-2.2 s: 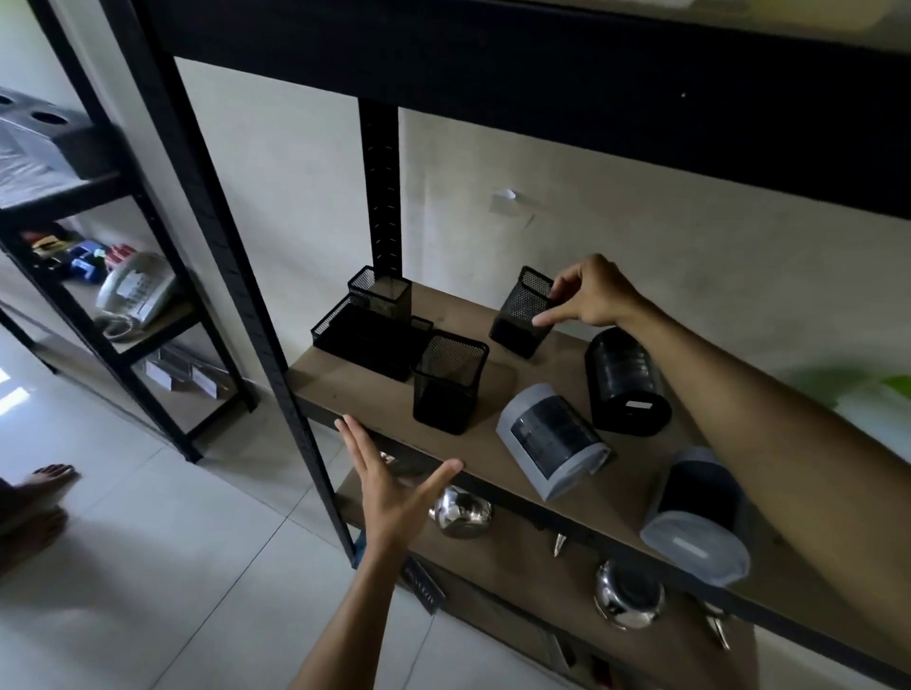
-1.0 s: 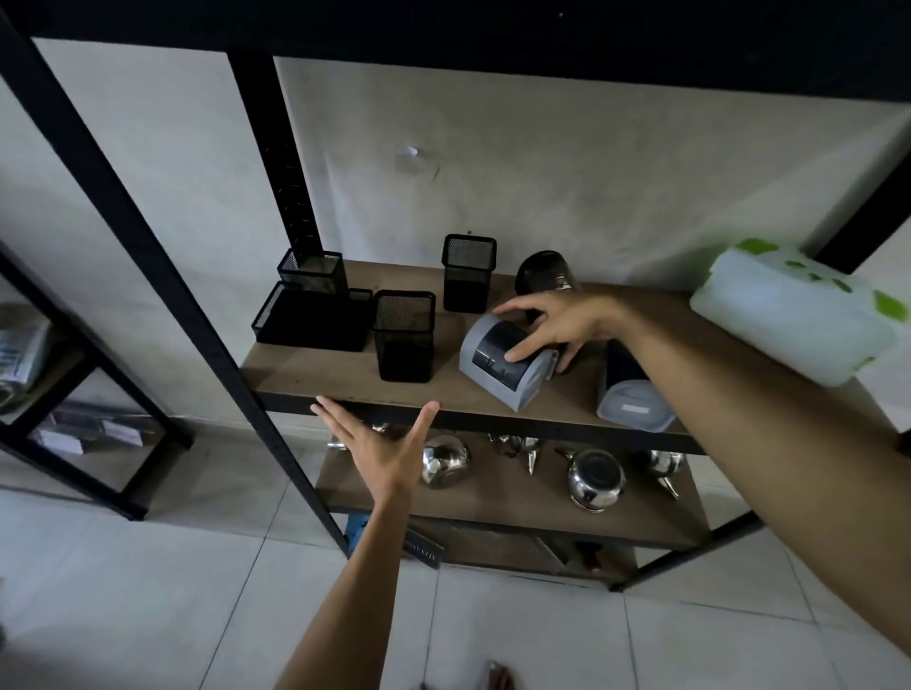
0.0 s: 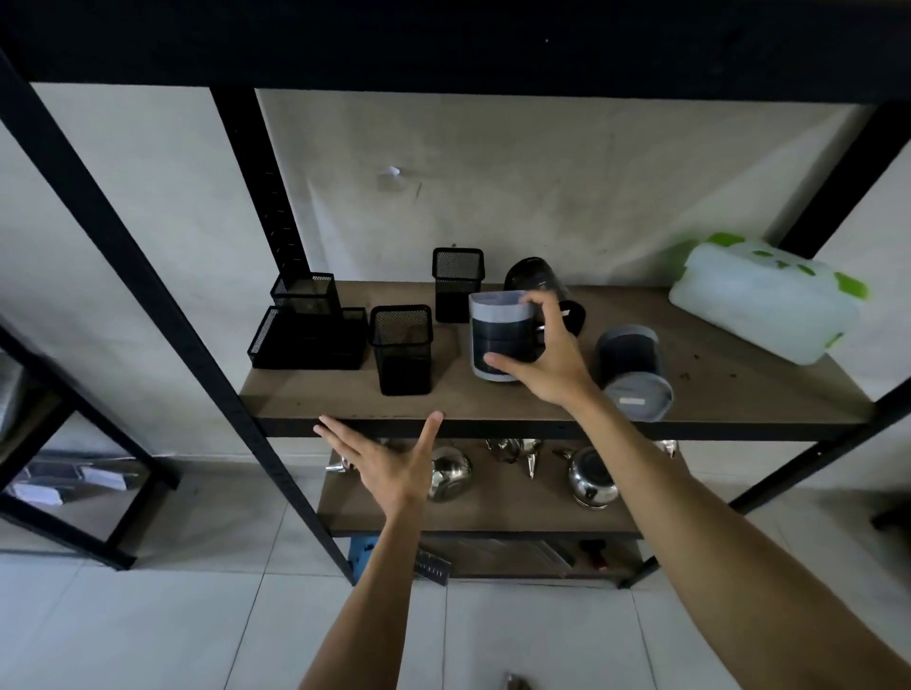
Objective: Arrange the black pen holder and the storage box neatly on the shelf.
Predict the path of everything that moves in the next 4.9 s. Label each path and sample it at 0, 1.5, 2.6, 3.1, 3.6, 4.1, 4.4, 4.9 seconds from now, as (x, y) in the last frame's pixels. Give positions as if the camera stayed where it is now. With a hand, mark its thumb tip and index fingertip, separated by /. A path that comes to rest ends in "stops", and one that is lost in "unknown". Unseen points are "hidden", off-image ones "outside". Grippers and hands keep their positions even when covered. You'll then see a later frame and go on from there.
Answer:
grey divided pen holder: (633, 373) (636, 374) (614, 355) stops
black plastic pen holder: (538, 282) (538, 282) (538, 282) (548, 301) (551, 297) (551, 276) (553, 284) (548, 284)
left hand: (445, 412)/(329, 410) (537, 414)/(424, 416) (553, 412)/(442, 401) (550, 414)/(445, 399) (546, 416)/(443, 402) (549, 415)/(447, 399) (550, 414)/(445, 400) (575, 422)/(466, 409)
right hand: (490, 361)/(520, 307) (631, 360)/(636, 349) (631, 335)/(649, 301) (553, 292)/(545, 268) (553, 307)/(550, 266) (546, 310)/(569, 244) (546, 332)/(567, 253) (612, 293)/(623, 251)

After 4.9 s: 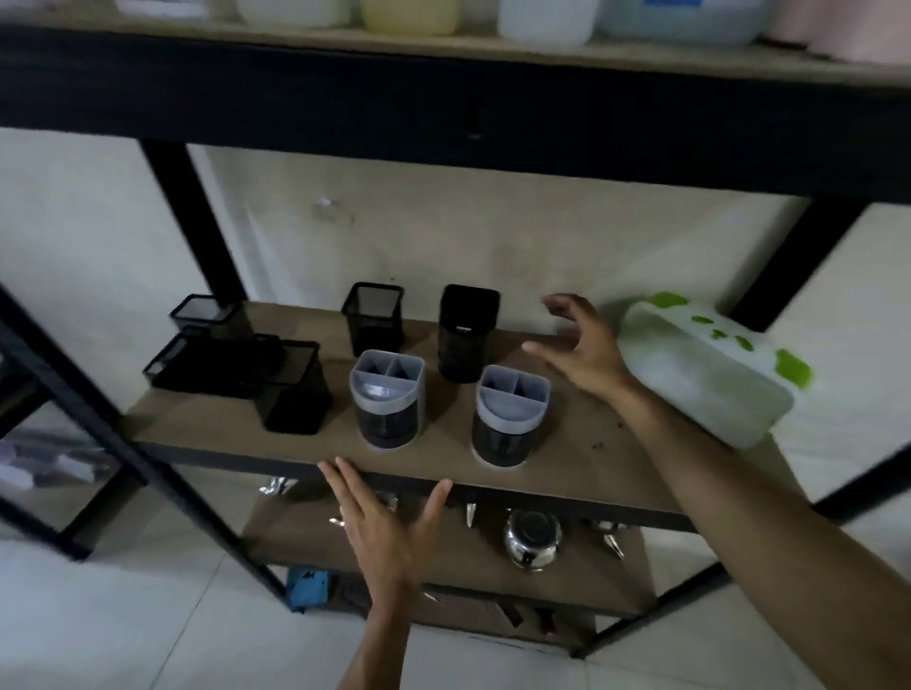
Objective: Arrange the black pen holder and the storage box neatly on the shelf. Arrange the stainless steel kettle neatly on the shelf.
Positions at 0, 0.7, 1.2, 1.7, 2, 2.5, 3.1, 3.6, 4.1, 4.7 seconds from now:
green and white panda box: (709, 367) (704, 369) (707, 361) (674, 358) (675, 376) (675, 376) (685, 373) (685, 373) (685, 373) hidden
left hand: (452, 486)/(339, 456) (559, 506)/(429, 476) (565, 500)/(434, 477) (561, 502)/(434, 475) (560, 503)/(435, 477) (562, 501)/(436, 473) (550, 540)/(458, 489) (536, 675)/(461, 585) (512, 646)/(469, 587) (492, 597)/(464, 554)
right hand: (525, 347)/(544, 303) (707, 342)/(752, 319) (708, 362)/(751, 348) (704, 411)/(721, 329) (699, 431)/(721, 367) (696, 427)/(717, 376) (675, 501)/(702, 472) (586, 681)/(636, 621) (537, 650)/(576, 613) (536, 620)/(570, 593)

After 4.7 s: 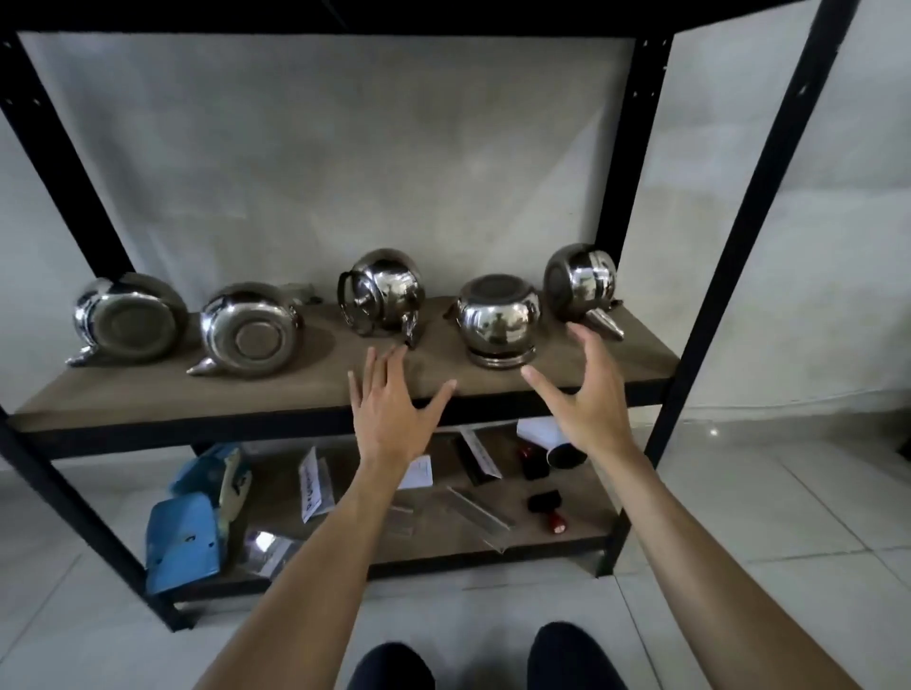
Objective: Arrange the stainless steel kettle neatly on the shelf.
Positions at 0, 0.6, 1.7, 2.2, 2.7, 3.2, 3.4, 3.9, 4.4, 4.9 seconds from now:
stainless steel kettle: (498, 319) (498, 318) (481, 283) (481, 297) (480, 310) stops
left hand: (451, 378)/(400, 345) (452, 377)/(406, 364) stops
right hand: (524, 370)/(562, 325) (506, 351)/(518, 297) (464, 286)/(489, 265) unknown

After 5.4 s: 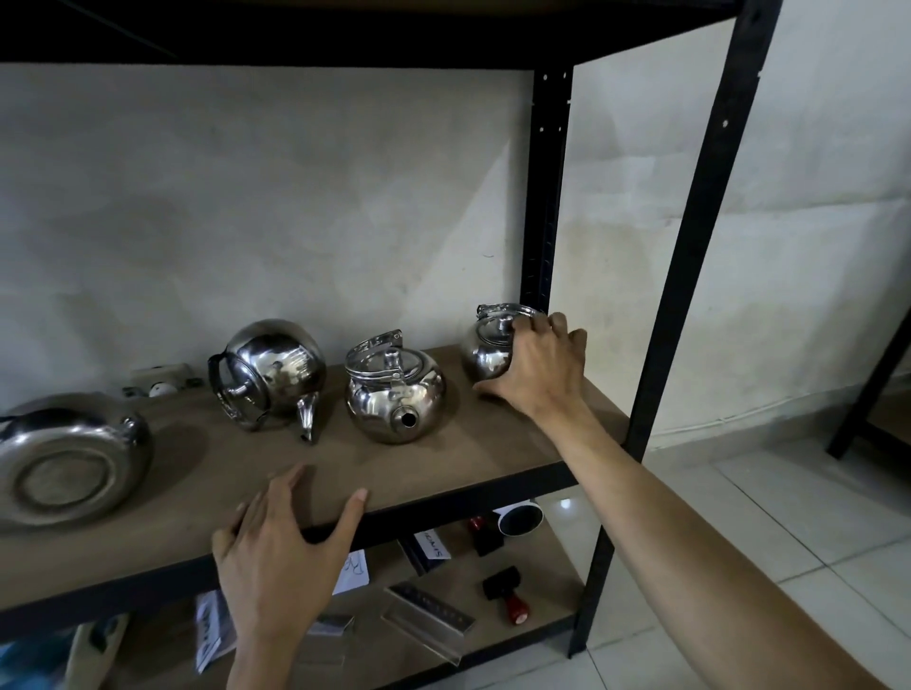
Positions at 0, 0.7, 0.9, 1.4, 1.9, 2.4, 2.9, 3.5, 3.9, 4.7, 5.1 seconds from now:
stainless steel kettle: (270, 371) (270, 371) (270, 371) (270, 371) (270, 371) (270, 371) (259, 375) (249, 375) (269, 384) (219, 393) (219, 393)
left hand: (365, 493)/(308, 478) (360, 495)/(306, 480) (361, 493)/(306, 478) (362, 493)/(307, 478) (357, 495)/(313, 483) (252, 526)/(215, 495) (241, 537)/(206, 510) (242, 538)/(206, 510) (241, 536)/(207, 511) (155, 569)/(124, 545) (45, 592)/(14, 565)
right hand: (472, 386)/(516, 327) (510, 400)/(550, 320) (519, 374)/(543, 329) (521, 373)/(538, 367) (531, 373)/(563, 356) (246, 372)/(267, 347) (223, 373)/(251, 317) (236, 329)/(251, 335) (266, 339)/(269, 359) (163, 288)/(185, 296) outside/(29, 406)

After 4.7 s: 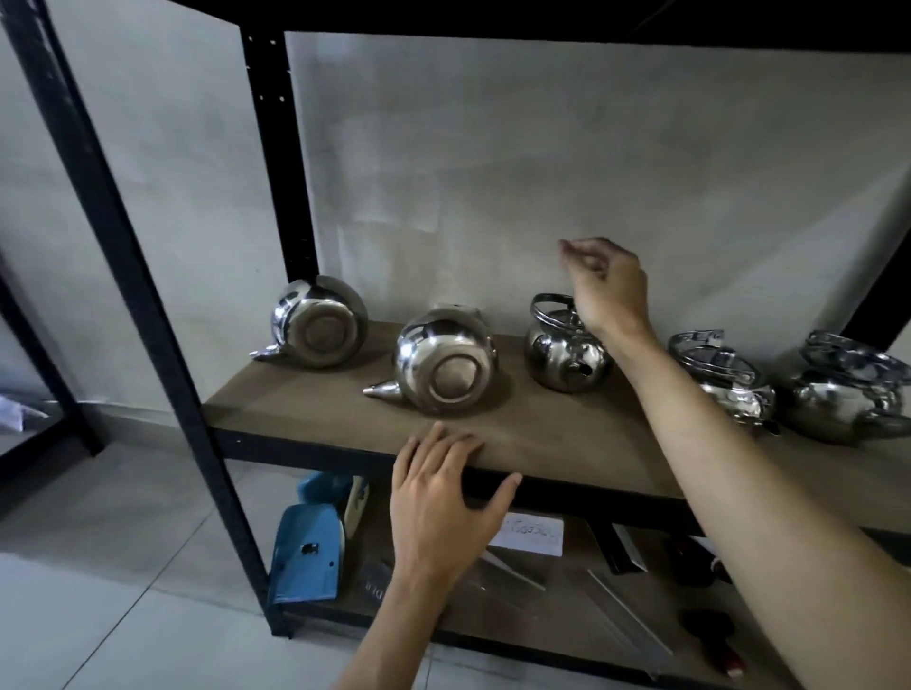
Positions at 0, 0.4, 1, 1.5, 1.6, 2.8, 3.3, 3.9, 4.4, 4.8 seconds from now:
left hand: (514, 475)/(479, 445) (446, 460)/(412, 429) (443, 460)/(412, 427) (442, 459)/(404, 426) (442, 460)/(395, 423) (439, 461)/(397, 427) (441, 460)/(398, 425) (443, 462)/(400, 423) (440, 460)/(400, 418) (335, 407)/(283, 384)
right hand: (558, 243)/(560, 254) (389, 296)/(425, 314) (445, 331)/(461, 314) (460, 391)/(485, 326) (463, 394)/(482, 328) (483, 322)/(473, 328) (470, 327)/(497, 315) (462, 330)/(465, 329) (305, 267)/(332, 247) (251, 293)/(315, 286)

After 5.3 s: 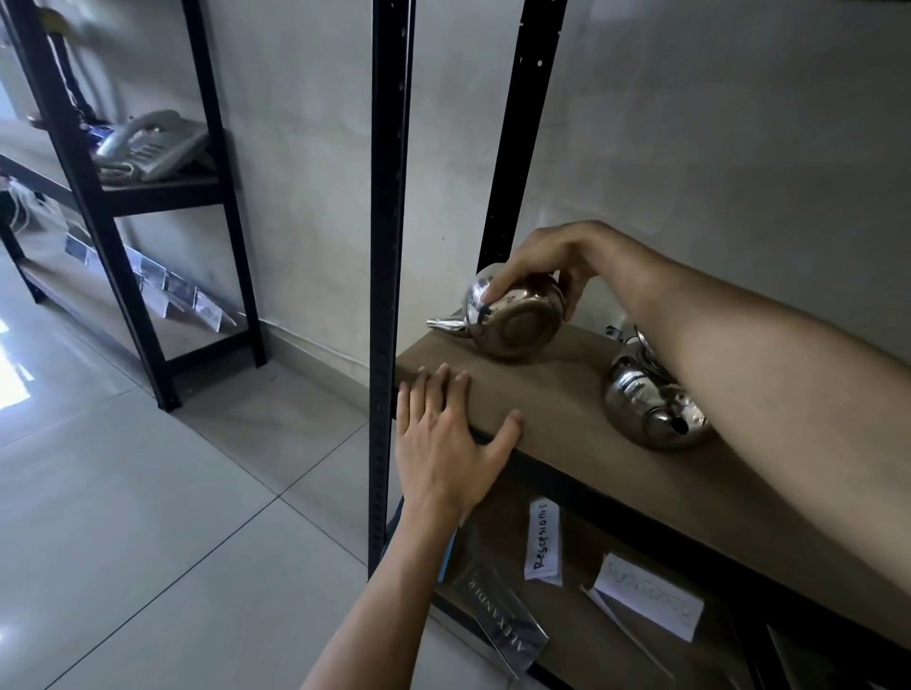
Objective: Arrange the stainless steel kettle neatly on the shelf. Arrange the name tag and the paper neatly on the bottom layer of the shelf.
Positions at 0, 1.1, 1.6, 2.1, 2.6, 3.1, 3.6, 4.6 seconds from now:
left hand: (517, 408)/(467, 369) (516, 409)/(466, 369) (517, 410)/(466, 371) (515, 409)/(465, 371) (545, 449)/(473, 385) outside/(699, 656) outside/(755, 663) outside/(755, 620)
right hand: (489, 309)/(509, 297) (536, 354)/(519, 281) (537, 362)/(523, 287) (533, 350)/(521, 267) (608, 448)/(651, 337) outside outside outside

